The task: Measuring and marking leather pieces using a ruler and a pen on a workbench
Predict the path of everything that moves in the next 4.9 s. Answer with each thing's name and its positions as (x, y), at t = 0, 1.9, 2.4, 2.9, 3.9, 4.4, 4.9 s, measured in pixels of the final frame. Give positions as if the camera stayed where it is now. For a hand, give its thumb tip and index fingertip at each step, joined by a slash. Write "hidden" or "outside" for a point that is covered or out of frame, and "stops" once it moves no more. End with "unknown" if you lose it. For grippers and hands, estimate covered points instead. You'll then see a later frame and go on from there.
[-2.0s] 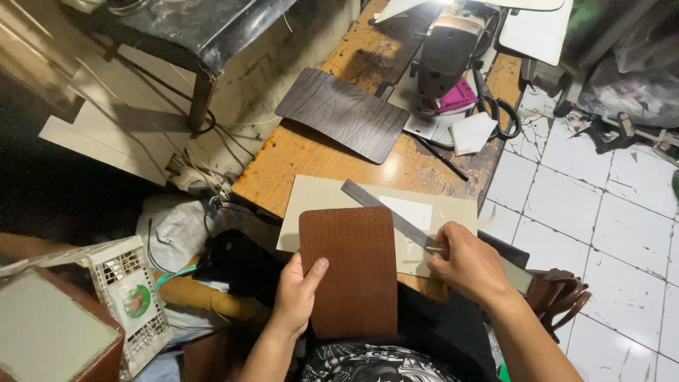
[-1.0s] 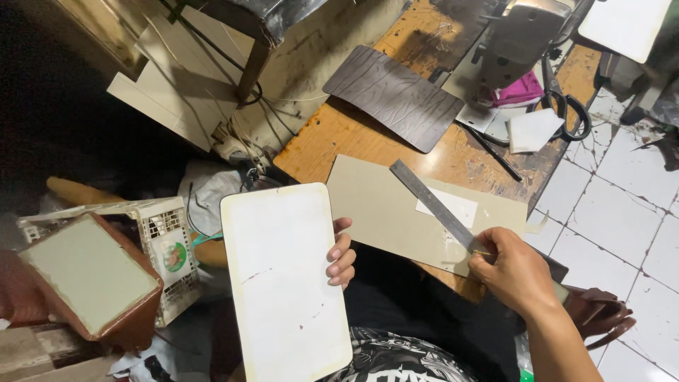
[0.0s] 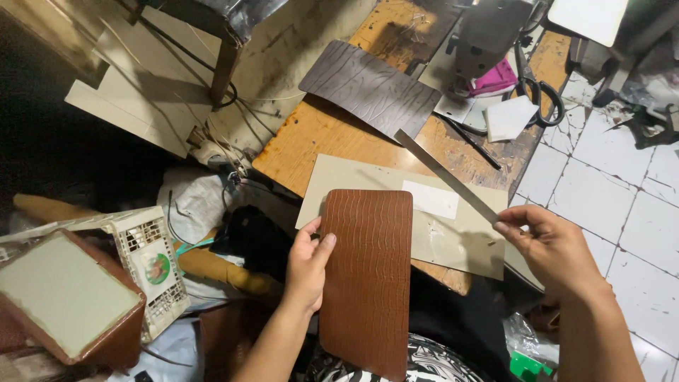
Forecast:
brown textured leather piece: (366, 279) (393, 242) (383, 241) (397, 242) (370, 265) stops
steel ruler: (472, 198) (442, 208) (441, 209) (438, 206) (433, 209) stops
left hand: (331, 238)/(323, 220) outside (573, 227)/(581, 199) (513, 366)/(519, 329) (391, 261)/(370, 210) stops
right hand: (499, 227)/(499, 223) (445, 215)/(456, 216) (442, 215)/(454, 216) (443, 214)/(453, 214) (440, 207)/(450, 211) (432, 207)/(453, 218) (437, 209)/(458, 215)

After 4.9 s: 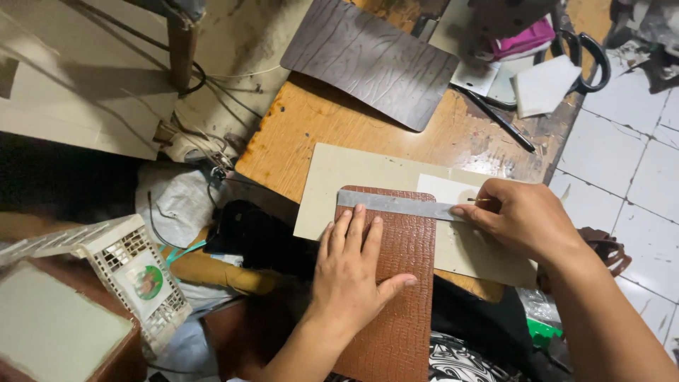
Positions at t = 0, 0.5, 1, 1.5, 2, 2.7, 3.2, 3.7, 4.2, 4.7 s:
thin gold marking pen: hidden hidden hidden hidden hidden hidden (536, 200) (427, 199) (420, 197) (419, 197)
right hand: (459, 211)/(484, 215) (467, 226)/(470, 208) (469, 223)/(470, 206) (469, 223)/(469, 207) (467, 222)/(469, 202) (468, 222)/(471, 205) (536, 177)/(496, 183) (402, 201)/(399, 193) (398, 201)/(398, 194) (396, 202)/(397, 196)

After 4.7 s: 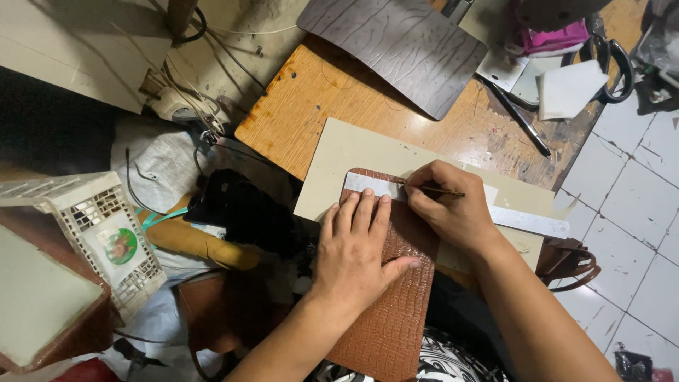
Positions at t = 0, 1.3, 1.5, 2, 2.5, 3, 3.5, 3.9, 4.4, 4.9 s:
steel ruler: (456, 206) (460, 206) (460, 206) (463, 206) (466, 206) (468, 207) (470, 208) (465, 204) (462, 214) (476, 199)
thin gold marking pen: (433, 189) (433, 188) (434, 188) (433, 187) (428, 187) (428, 184) (441, 174) hidden hidden hidden
left hand: (420, 263)/(387, 197) (420, 259)/(388, 198) (420, 258)/(387, 198) (422, 260)/(388, 196) (422, 259)/(389, 197) (421, 261)/(389, 198) (420, 258)/(388, 198) (379, 267)/(365, 222) (342, 256)/(328, 222) (341, 259)/(336, 228)
right hand: (408, 191)/(410, 184) (409, 187)/(410, 180) (410, 186)/(410, 178) (410, 187)/(411, 181) (409, 188)/(409, 181) (409, 186)/(408, 179) (423, 172)/(421, 174) (482, 230)/(486, 198) (478, 233)/(491, 222) (491, 220)/(487, 206)

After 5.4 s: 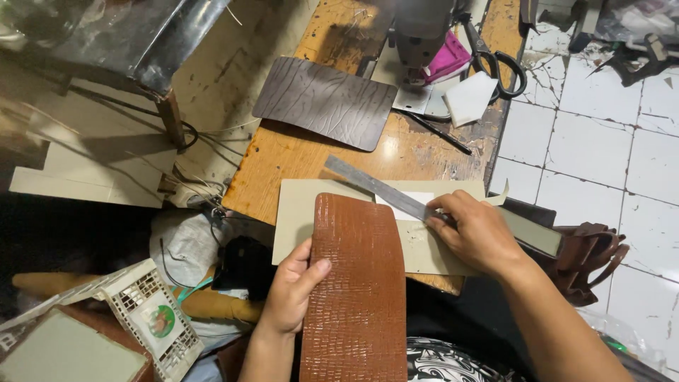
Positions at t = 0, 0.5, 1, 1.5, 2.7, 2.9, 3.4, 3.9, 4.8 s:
brown textured leather piece: (355, 289) (352, 292) (350, 294) (365, 315) (324, 279) (339, 286) (347, 301) (348, 304) (299, 282)
thin gold marking pen: hidden hidden hidden hidden (437, 238) (409, 270) (398, 289) (398, 288) (451, 225)
left hand: (326, 263)/(332, 235) (321, 270)/(326, 245) (325, 248)/(327, 225) (348, 271)/(356, 268) (289, 264)/(279, 241) (312, 276)/(319, 240) (331, 288)/(341, 255) (333, 288)/(343, 256) (233, 289)/(231, 258)
right hand: (431, 221)/(430, 212) (429, 222)/(429, 211) (426, 218)/(427, 209) (427, 217)/(429, 209) (456, 224)/(416, 231) (389, 272)/(379, 260) (366, 281)/(365, 276) (366, 278)/(364, 276) (429, 220)/(426, 201)

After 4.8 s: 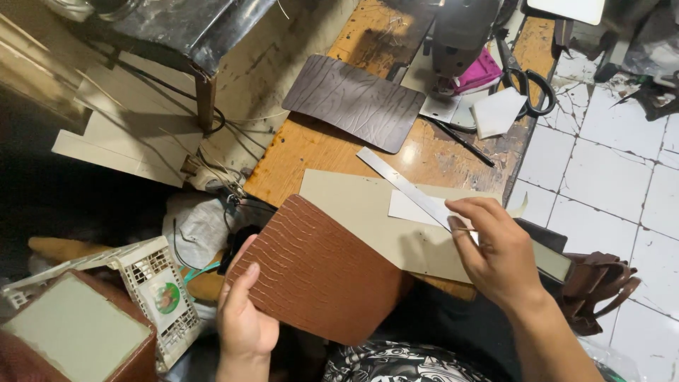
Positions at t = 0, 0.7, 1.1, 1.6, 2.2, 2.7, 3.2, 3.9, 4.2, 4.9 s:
brown textured leather piece: (315, 271) (324, 261) (327, 292) (355, 280) (374, 304) (352, 292) (369, 296) (366, 299) (362, 299) (352, 280)
steel ruler: (433, 209) (432, 209) (435, 208) (446, 223) (411, 234) (457, 259) (440, 260) (430, 264) (429, 262) (413, 238)
thin gold marking pen: (473, 230) (457, 216) (458, 218) hidden hidden hidden (470, 255) (458, 257) (450, 259) (423, 236)
left hand: (253, 269)/(252, 240) (256, 289)/(244, 268) (257, 307)/(267, 275) (272, 329)/(281, 295) (341, 332)/(363, 311) (325, 282)/(329, 255) (326, 277)/(347, 261) (310, 268)/(339, 260) (304, 265)/(330, 256) (329, 249)/(310, 221)
right hand: (452, 224)/(451, 205) (446, 229)/(454, 220) (450, 225)/(448, 206) (455, 242)/(455, 249) (430, 268)/(431, 272) (471, 268)/(462, 260) (452, 266)/(460, 260) (439, 269)/(446, 263) (436, 267)/(437, 257) (420, 241)/(417, 230)

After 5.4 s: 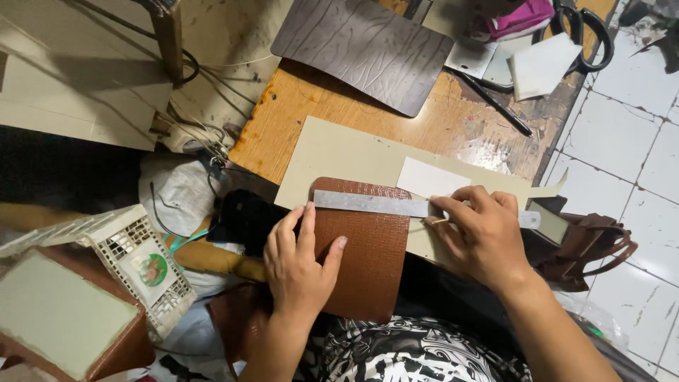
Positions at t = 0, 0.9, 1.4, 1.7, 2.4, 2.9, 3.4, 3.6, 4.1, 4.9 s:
left hand: (342, 238)/(310, 204) (342, 240)/(323, 206) (342, 239)/(319, 203) (343, 238)/(317, 201) (345, 237)/(319, 200) (348, 238)/(320, 199) (351, 240)/(319, 199) (351, 240)/(319, 199) (350, 241)/(320, 201) (365, 246)/(326, 200)

